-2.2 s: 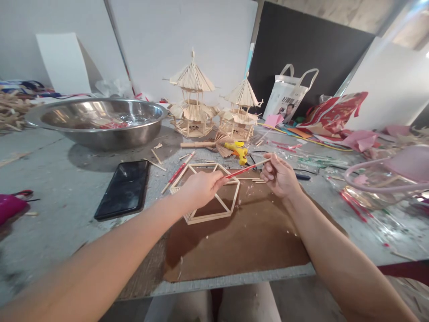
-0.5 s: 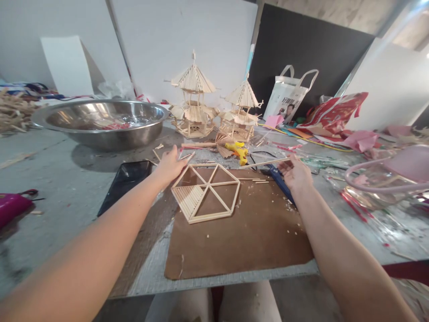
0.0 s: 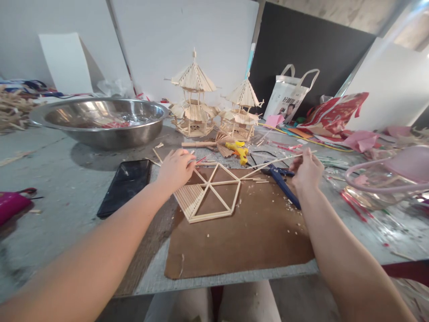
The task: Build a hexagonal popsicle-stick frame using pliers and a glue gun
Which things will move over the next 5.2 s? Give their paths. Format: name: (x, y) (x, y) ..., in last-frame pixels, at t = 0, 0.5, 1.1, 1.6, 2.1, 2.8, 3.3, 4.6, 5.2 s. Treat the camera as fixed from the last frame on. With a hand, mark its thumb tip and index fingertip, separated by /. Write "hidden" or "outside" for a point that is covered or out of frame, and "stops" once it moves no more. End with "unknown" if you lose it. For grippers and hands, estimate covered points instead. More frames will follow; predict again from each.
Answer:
long wooden stick: (271, 163) (238, 175) (227, 163) (225, 159) (224, 150) (235, 200) (231, 205) (224, 212) (224, 212)
long wooden stick: (253, 179) (253, 179) (266, 176) (270, 184) (270, 189) stops
left hand: (194, 163)/(195, 160) (216, 176)/(215, 182) (214, 175)/(212, 180) (212, 172)/(208, 175) (212, 166)/(209, 174) (222, 208)/(221, 207) (216, 212)/(216, 213) (214, 215)/(211, 217) (213, 216)/(211, 217)
right hand: (306, 147)/(298, 155) (266, 159)/(263, 164) (246, 179)/(242, 183) (247, 181)/(245, 186) (264, 164)/(259, 161) (241, 192)/(248, 197) (238, 196)/(244, 200) (232, 210)/(230, 213) (232, 210)/(230, 214)

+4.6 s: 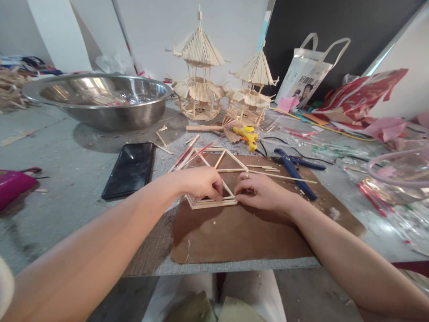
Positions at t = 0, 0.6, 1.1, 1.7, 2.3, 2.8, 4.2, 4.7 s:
blue cutting pliers: (291, 166) (291, 166) (291, 166) (291, 166) (288, 163) hidden (287, 133) (296, 136)
long wooden stick: (229, 199) (229, 198) (236, 183) (239, 170) (244, 146) (234, 129) (258, 149) (270, 151)
left hand: (220, 202)/(216, 204) (218, 202)/(216, 204) (232, 187)/(228, 191) (233, 178)/(229, 183) (222, 157)/(218, 165) (215, 145)/(217, 151) (227, 156)/(228, 162) (234, 163)/(237, 167)
right hand: (239, 197)/(236, 200) (238, 197)/(236, 201) (241, 187)/(240, 191) (243, 179)/(239, 183) (283, 167)/(290, 166) unknown

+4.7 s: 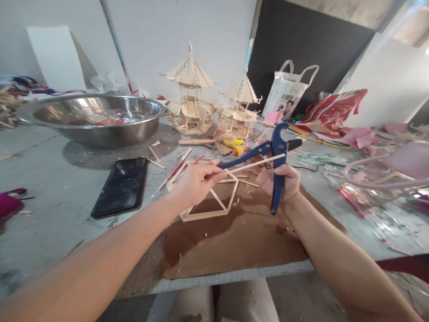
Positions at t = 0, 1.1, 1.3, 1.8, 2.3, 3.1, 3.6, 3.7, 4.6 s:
blue cutting pliers: (277, 150) (241, 171) (237, 176) (237, 177) stops
long wooden stick: (255, 164) (248, 153) (250, 157) (253, 158) (256, 159) stops
left hand: (224, 177)/(228, 180) (226, 173)/(221, 184) (228, 176)/(223, 185) (230, 179)/(224, 187) (232, 177)/(222, 190) (229, 178)/(232, 182) (233, 183)/(227, 194) (233, 185)/(227, 194) (235, 184)/(222, 195)
right hand: (270, 168)/(252, 156) (244, 186)/(240, 168) (243, 189)/(237, 171) (241, 190)/(236, 173) (241, 190)/(237, 174) (242, 189)/(238, 171) (241, 191)/(236, 175) stops

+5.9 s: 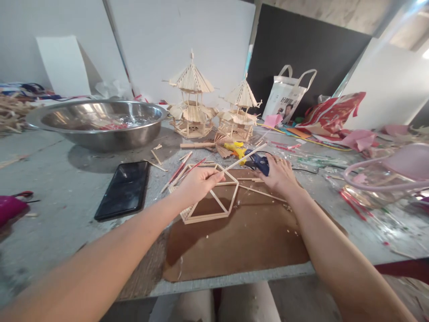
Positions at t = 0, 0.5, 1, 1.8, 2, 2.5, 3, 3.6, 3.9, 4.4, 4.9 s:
blue cutting pliers: (260, 164) (268, 177) stops
long wooden stick: (244, 158) (246, 176) (231, 181) (231, 183) (232, 183) (237, 184) (245, 180) (261, 186) stops
short cut wooden stick piece: hidden hidden hidden hidden hidden (227, 186) (221, 182) (225, 198) (224, 203) (214, 213) (216, 212)
left hand: (224, 176)/(224, 185) (221, 181)/(222, 184) (223, 186)/(223, 185) (225, 187)/(225, 188) (226, 187)/(224, 190) (231, 189)/(230, 195) (221, 185)/(218, 192) (226, 201)/(223, 199) (222, 208)/(218, 207) (216, 217)/(214, 216) (216, 216)/(214, 217)
right hand: (256, 172)/(264, 156) (275, 160)/(276, 156) (232, 186)/(230, 183) (234, 187)/(235, 189) (235, 187)/(236, 191) (237, 190)/(234, 194) (249, 182)/(249, 187) (229, 199)/(229, 202) (228, 202)/(230, 207) (231, 208)/(228, 207) (231, 208)/(227, 208)

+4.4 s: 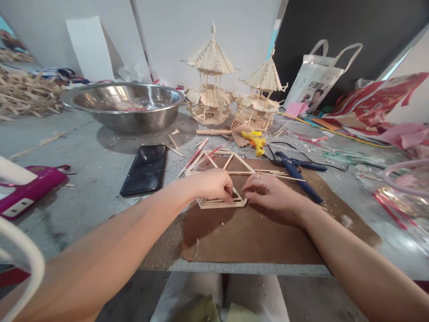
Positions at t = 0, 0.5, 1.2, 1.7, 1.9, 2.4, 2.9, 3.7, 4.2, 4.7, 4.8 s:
right hand: (247, 196)/(243, 195) (247, 197)/(242, 197) (251, 203)/(240, 205) (251, 204)/(239, 207) (251, 203)/(239, 206) stops

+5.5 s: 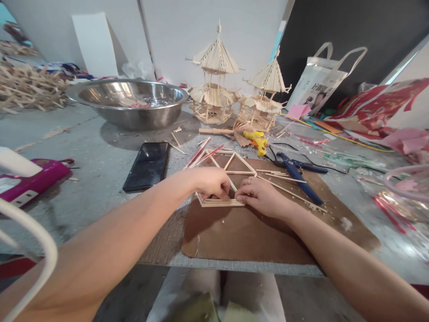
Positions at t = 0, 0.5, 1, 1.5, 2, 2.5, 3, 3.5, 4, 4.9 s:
blue cutting pliers: (293, 167) (293, 167) (293, 167) (293, 167) (293, 167) (291, 163) (305, 150) (289, 142) (292, 159) (266, 160)
short cut wooden stick piece: (224, 199) (221, 200) (220, 199) (221, 199) (232, 199) (241, 166) (239, 152) (231, 155) (240, 169) (249, 158)
left hand: (226, 201)/(220, 203) (220, 200)/(223, 202) (218, 200)/(218, 201) (218, 201)/(219, 202) (231, 203)/(230, 203) (241, 172)/(236, 176) (242, 158)/(238, 166) (243, 163)/(235, 141) (247, 176)/(249, 170) (247, 167)/(255, 163)
right hand: (237, 198)/(235, 203) (237, 199)/(236, 202) (236, 198)/(236, 202) (236, 198)/(237, 203) (254, 175)/(249, 178) (286, 169)/(296, 165) (301, 158)/(308, 158) (298, 156)/(279, 160) (276, 184)/(257, 169) (263, 173)/(267, 156)

